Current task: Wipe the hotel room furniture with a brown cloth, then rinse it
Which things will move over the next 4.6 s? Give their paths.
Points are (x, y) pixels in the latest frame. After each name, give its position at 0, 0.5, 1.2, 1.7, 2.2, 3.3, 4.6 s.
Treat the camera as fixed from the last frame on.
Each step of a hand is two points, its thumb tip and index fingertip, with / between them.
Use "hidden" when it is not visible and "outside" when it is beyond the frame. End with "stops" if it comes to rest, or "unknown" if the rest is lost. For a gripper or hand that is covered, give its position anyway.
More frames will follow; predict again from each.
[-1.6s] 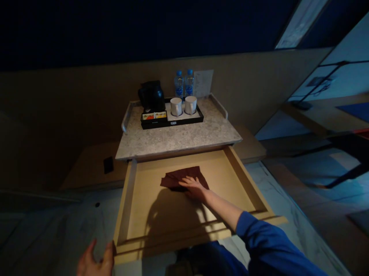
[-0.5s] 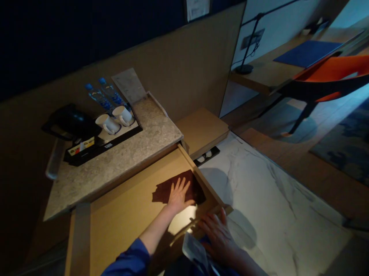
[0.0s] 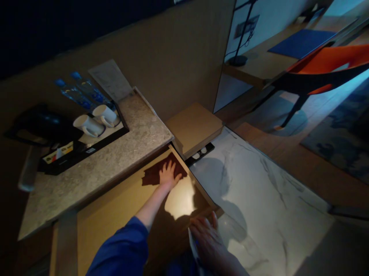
brown cloth: (163, 170) (168, 179) (158, 177) (182, 207) hidden (108, 212) outside
light wooden drawer: (135, 219) (129, 229) (133, 230) (138, 240) (139, 233) (125, 234) (139, 221)
left hand: (180, 176)/(174, 165) (187, 182)/(181, 172) (168, 175)/(161, 169) (194, 219)/(192, 222) unknown
right hand: (196, 242)/(186, 230) (194, 237)/(188, 231) (191, 244)/(191, 236) (196, 248)/(193, 239) (200, 247)/(194, 239) (191, 250)/(191, 234) (193, 242)/(193, 222)

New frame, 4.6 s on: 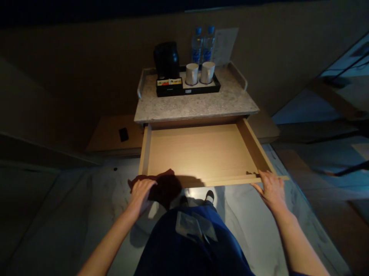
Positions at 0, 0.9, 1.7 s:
brown cloth: (160, 188) (213, 185) (243, 162)
light wooden drawer: (201, 153) (190, 156) (197, 139)
left hand: (149, 196)/(158, 185) (175, 191)/(174, 179) (176, 152)/(161, 146)
right hand: (254, 181)/(258, 171) (222, 192)/(214, 184) (245, 157)/(246, 156)

